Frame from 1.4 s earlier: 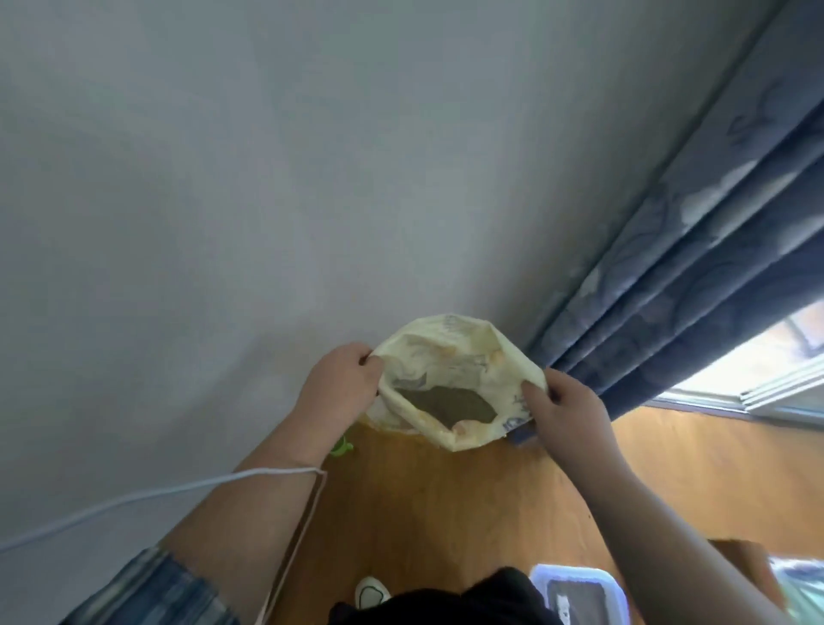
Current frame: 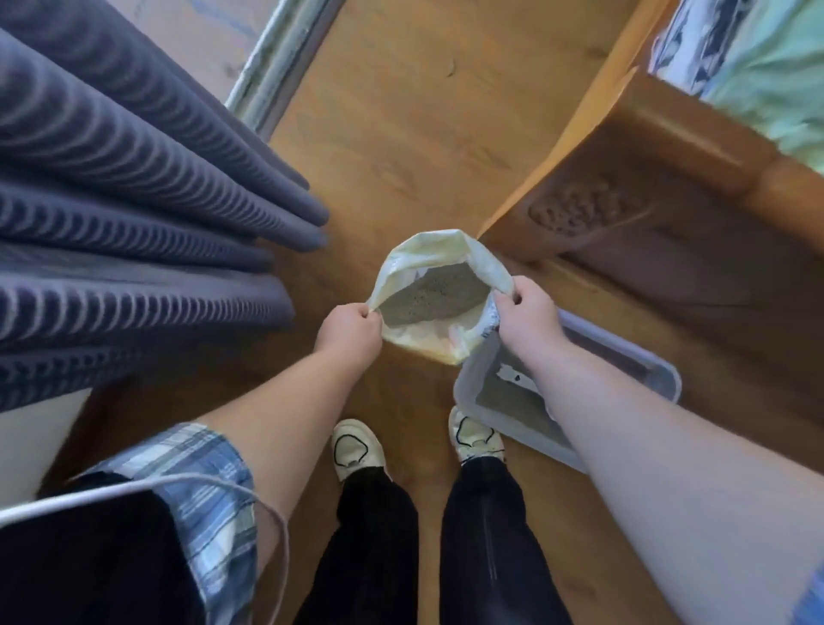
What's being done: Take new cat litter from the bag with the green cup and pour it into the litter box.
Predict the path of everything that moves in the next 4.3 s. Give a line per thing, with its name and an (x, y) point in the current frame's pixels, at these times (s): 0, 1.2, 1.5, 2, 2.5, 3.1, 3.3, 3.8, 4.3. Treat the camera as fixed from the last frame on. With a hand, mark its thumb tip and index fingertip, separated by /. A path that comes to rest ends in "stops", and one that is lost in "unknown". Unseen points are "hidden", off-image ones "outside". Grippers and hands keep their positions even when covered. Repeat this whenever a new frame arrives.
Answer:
pale yellow cat litter bag: (438, 296) (415, 306) stops
green plastic cup: (169, 616) (169, 616) (169, 616) (169, 616) (169, 616) (169, 616) (169, 616) outside hidden

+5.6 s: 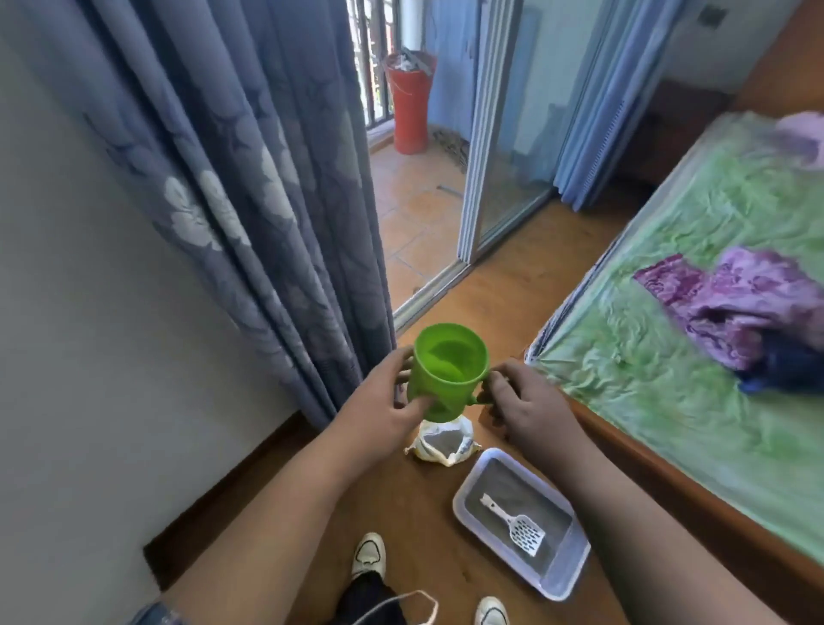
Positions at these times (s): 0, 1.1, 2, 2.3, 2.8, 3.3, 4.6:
green plastic cup: (448, 370) (456, 436) (445, 439) (445, 447) (448, 439) (454, 434) (447, 439)
left hand: (433, 392)/(430, 347) (428, 451)/(431, 436) (423, 451)/(422, 454) (425, 442)/(430, 425) (426, 449)/(432, 426) (423, 447)/(424, 417) (421, 447)/(427, 421)
right hand: (491, 374)/(483, 390) (471, 440)/(470, 447) (452, 438)/(457, 444) (452, 450)/(454, 450) (446, 445)/(447, 444) (450, 448)/(449, 447) (458, 448)/(453, 455)

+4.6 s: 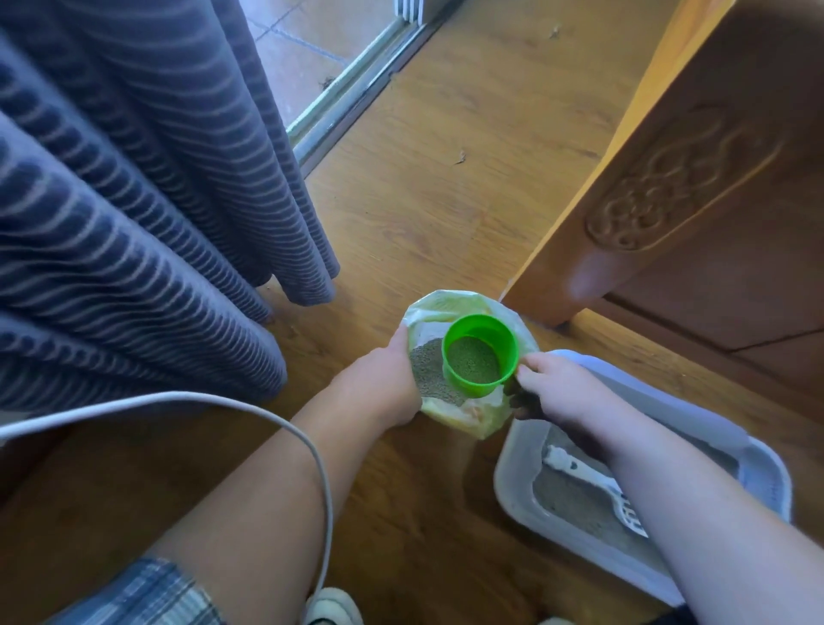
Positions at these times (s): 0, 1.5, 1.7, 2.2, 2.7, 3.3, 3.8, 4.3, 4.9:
green plastic cup: (479, 354) (661, 458) (666, 461) (666, 453) (710, 449) (757, 457) (680, 437) (485, 336) (499, 335)
left hand: (411, 388)/(413, 319) (603, 475)/(602, 442) (603, 458)/(599, 430) (602, 454)/(601, 426) (609, 467)/(606, 435) (615, 475)/(609, 440) (580, 406)/(585, 380) (397, 399)/(408, 363) (411, 431)/(414, 404)
right hand: (515, 371)/(507, 391) (675, 455)/(689, 481) (678, 450)/(698, 483) (670, 439)/(694, 470) (697, 446)/(727, 476) (722, 456)/(746, 478) (682, 413)/(700, 424) (489, 323)/(522, 336) (470, 365)/(462, 361)

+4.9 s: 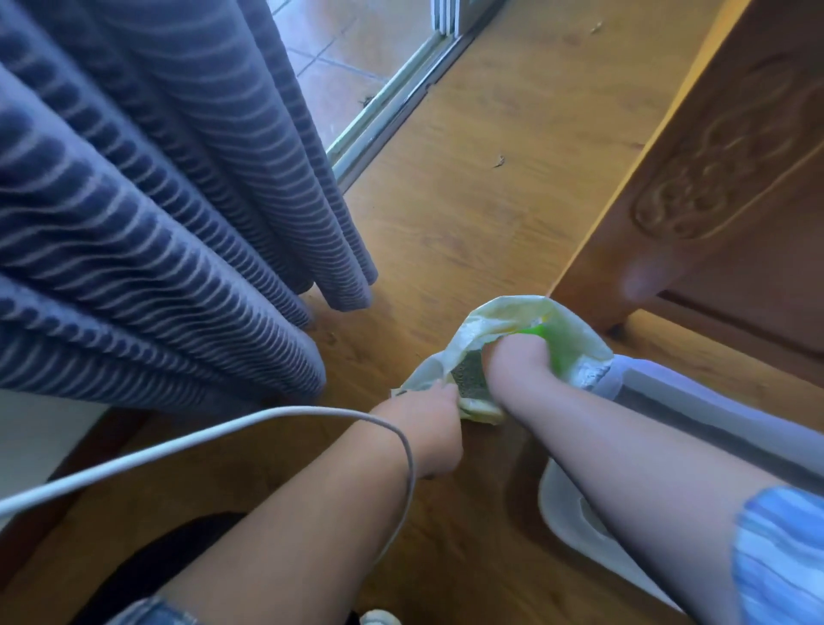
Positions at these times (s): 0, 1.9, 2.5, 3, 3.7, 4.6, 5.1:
pale yellow cat litter bag: (496, 354) (458, 349) stops
green plastic cup: (541, 338) (812, 511) (746, 544) (721, 551) (725, 521) (736, 509) (706, 406)
left hand: (444, 434)/(448, 407) (655, 474)/(651, 446) (641, 478)/(633, 443) (638, 481)/(625, 451) (633, 470)/(618, 442) (647, 462)/(637, 429) (623, 411)/(610, 346)
right hand: (510, 369)/(502, 366) outside (705, 531)/(731, 549) (688, 532)/(720, 549) (707, 482)/(729, 503) (723, 449)/(755, 493) (718, 370)/(726, 396)

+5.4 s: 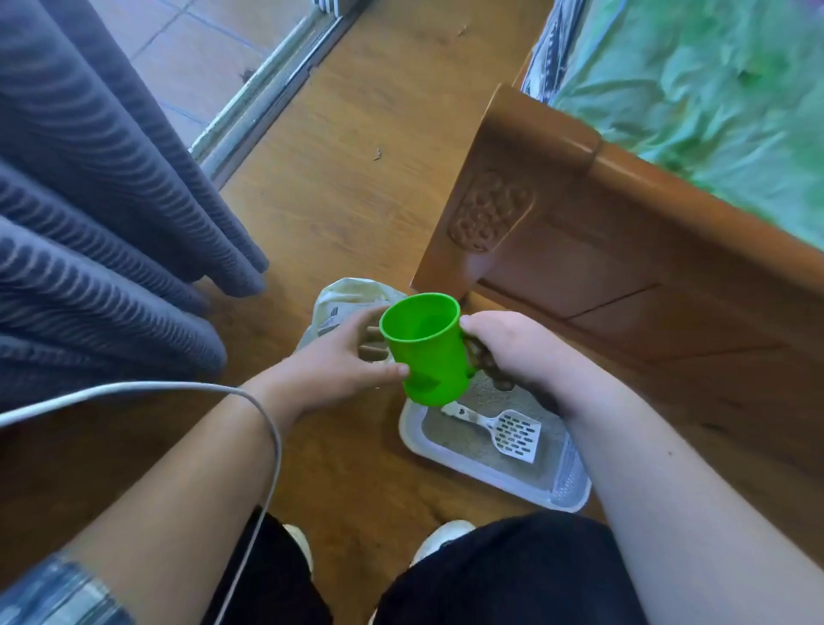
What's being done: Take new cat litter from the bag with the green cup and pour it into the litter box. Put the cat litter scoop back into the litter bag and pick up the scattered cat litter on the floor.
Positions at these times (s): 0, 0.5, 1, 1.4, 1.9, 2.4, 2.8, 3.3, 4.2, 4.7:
green plastic cup: (427, 348) hidden hidden hidden hidden outside outside outside stops

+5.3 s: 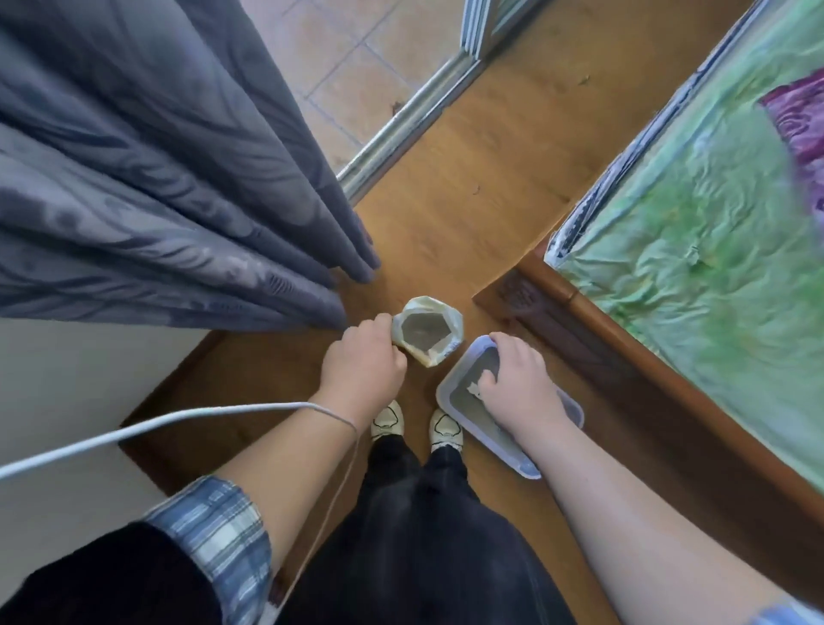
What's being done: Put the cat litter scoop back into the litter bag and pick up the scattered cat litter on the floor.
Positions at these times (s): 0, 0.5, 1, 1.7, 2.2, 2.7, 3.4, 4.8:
pale yellow cat litter bag: (427, 331) (428, 330) (425, 329) (410, 281) hidden hidden outside (253, 557)
left hand: (394, 345)/(391, 325) (409, 330)/(387, 327) (381, 331)/(380, 334) (223, 291)/(229, 337) unknown
right hand: (492, 369)/(492, 334) (450, 334)/(464, 323) (460, 325)/(459, 328) (532, 282)/(539, 323) unknown

